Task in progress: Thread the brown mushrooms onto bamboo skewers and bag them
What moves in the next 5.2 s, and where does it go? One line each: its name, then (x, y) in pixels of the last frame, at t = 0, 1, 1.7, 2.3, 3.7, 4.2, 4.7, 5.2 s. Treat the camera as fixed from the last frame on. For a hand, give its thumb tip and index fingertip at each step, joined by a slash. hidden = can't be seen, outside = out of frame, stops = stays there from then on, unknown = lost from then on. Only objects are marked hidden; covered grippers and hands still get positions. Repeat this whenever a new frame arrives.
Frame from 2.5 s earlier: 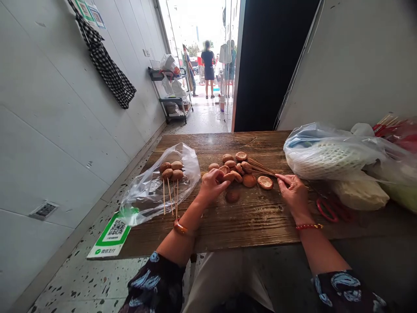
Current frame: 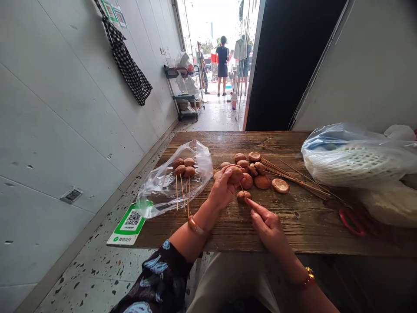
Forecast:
large brown mushroom: (235, 176) (234, 179) (241, 186) (244, 188) (244, 195) (247, 190) (241, 186) (243, 186)
bamboo skewer: (248, 202) (247, 202) (253, 206) (254, 208) (255, 215) (257, 209) (254, 207) (253, 206)
left hand: (234, 171)/(236, 167) (237, 174)/(240, 171) (243, 178)/(247, 177) (243, 177)/(248, 178) (249, 202)/(257, 182) (257, 194)/(257, 185) (249, 182)/(249, 178) (246, 180)/(247, 177)
right hand: (250, 210)/(243, 198) (253, 216)/(247, 204) (255, 215)/(248, 203) (256, 216)/(249, 205) (255, 221)/(248, 215) (257, 215)/(252, 206) (255, 214)/(249, 200) (255, 214)/(247, 204)

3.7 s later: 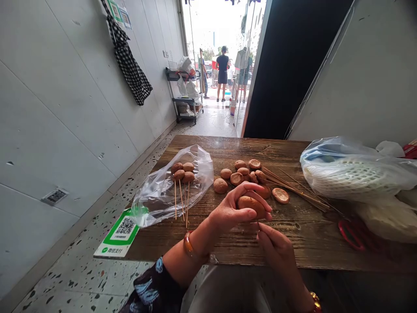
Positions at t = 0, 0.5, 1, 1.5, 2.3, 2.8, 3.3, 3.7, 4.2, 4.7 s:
large brown mushroom: (251, 207) (252, 201) (246, 196) (247, 196) (251, 199) (253, 200) (246, 192) (247, 196) (252, 199) (253, 199)
bamboo skewer: (258, 226) (259, 220) (256, 218) (255, 217) (258, 219) (258, 218) (254, 214) (254, 215) (256, 216) (257, 216)
left hand: (258, 215)/(264, 193) (263, 206)/(262, 196) (254, 192)/(254, 188) (250, 190)/(251, 186) (255, 194)/(256, 192) (260, 198)/(259, 194) (236, 177)/(247, 177) (249, 185)/(253, 182) (255, 190)/(257, 190) (254, 189)/(260, 183)
right hand: (258, 233)/(250, 227) (259, 226)/(253, 216) (258, 226)/(251, 210) (258, 226)/(249, 214) (258, 222)/(252, 214) (259, 219)/(252, 215) (257, 220)/(250, 216) (256, 221)/(248, 212) (256, 217)/(247, 209) (259, 216)/(248, 210)

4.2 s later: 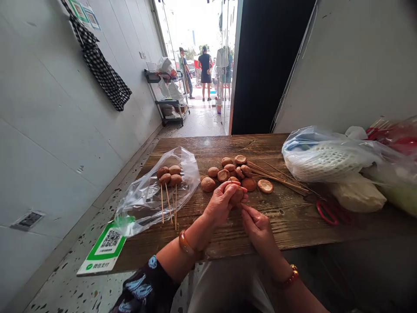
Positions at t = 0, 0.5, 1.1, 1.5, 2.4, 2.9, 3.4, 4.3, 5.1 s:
large brown mushroom: (235, 194) (236, 194) (226, 192) (222, 192) (221, 186) (220, 186) (221, 187) stops
bamboo skewer: (242, 210) (241, 209) (234, 211) (233, 211) (238, 204) (232, 211) (227, 215) stops
bamboo skewer: hidden hidden (273, 168) (271, 169) (248, 189) (236, 213) stops
left hand: (237, 185)/(239, 185) (236, 184)/(242, 178) (224, 177)/(233, 182) (218, 175)/(231, 182) (218, 177)/(225, 176) (214, 174)/(223, 177) (219, 175)/(225, 177) (220, 177)/(226, 179) (224, 180)/(230, 180)
right hand: (240, 211)/(233, 205) (243, 209)/(234, 205) (278, 173)/(274, 169) (278, 174)/(278, 176) (255, 204)/(249, 198) (246, 235)/(238, 225) (232, 229)/(226, 217) (234, 231)/(228, 217) (231, 224)/(227, 215)

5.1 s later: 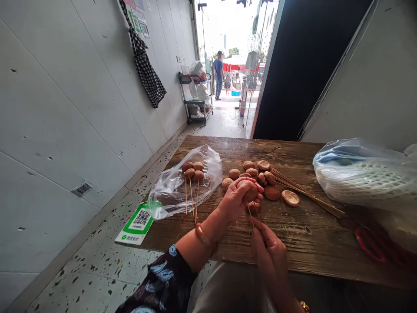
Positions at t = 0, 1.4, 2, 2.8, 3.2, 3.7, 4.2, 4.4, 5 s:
large brown mushroom: (248, 190) (252, 198) (253, 198) (248, 197) (250, 197) (253, 199) (252, 195) (252, 194) (255, 198)
left hand: (251, 182)/(256, 183) (259, 191)/(262, 190) (259, 192)/(263, 192) (254, 194)/(259, 190) (258, 191)/(261, 190) (257, 186)/(261, 191) stops
right hand: (253, 228)/(248, 218) (251, 223)/(247, 214) (252, 221)/(247, 213) (270, 223)/(259, 220) (251, 225)/(248, 225) (253, 222)/(253, 233) (251, 215)/(253, 228) (251, 215)/(251, 225) (252, 211)/(250, 219)

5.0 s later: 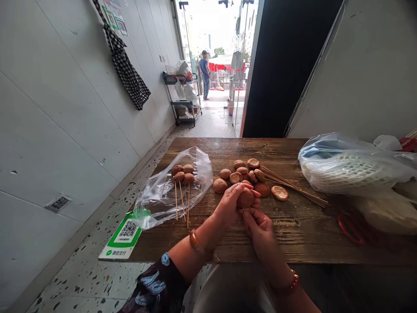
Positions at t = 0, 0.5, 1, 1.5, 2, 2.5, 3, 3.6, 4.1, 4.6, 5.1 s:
large brown mushroom: (246, 197) (245, 198) (269, 197) (269, 197) (262, 201) (247, 210) stops
small brown mushroom: hidden hidden (245, 206) (247, 203) (239, 185) (229, 184) (231, 185) (233, 187) (237, 189) (239, 190) (241, 191)
bamboo skewer: (247, 222) (249, 237) (275, 235) (278, 239) (275, 242) (257, 230) (257, 228) hidden hidden hidden hidden
bamboo skewer: (251, 218) (253, 237) (279, 233) (280, 237) (277, 240) (260, 226) (261, 225) hidden hidden hidden hidden
left hand: (245, 184)/(252, 189) (242, 182)/(251, 186) (237, 178)/(241, 180) (250, 203)/(243, 203) (247, 187)/(242, 184) (229, 175)/(234, 174) (229, 176)/(235, 176) (232, 177)/(238, 179) (240, 180)/(241, 181) (242, 182)/(245, 184) (243, 183)/(247, 186)
right hand: (244, 211)/(242, 219) (241, 215)/(238, 217) (270, 214)/(266, 212) (267, 213)/(262, 215) (265, 218)/(258, 217) (254, 228)/(248, 230) (253, 227)/(250, 230) (254, 225)/(250, 229) (255, 224)/(253, 233) stops

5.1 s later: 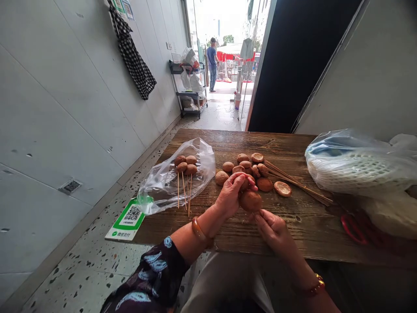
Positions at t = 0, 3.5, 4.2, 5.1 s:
large brown mushroom: (250, 201) (168, 169) stops
small brown mushroom: (243, 183) (168, 162) stops
round brown mushroom: hidden (235, 171) (248, 179) (250, 178)
right hand: (255, 215)/(255, 226) (235, 170)/(230, 170) (276, 171)/(273, 170) (286, 172)/(287, 166)

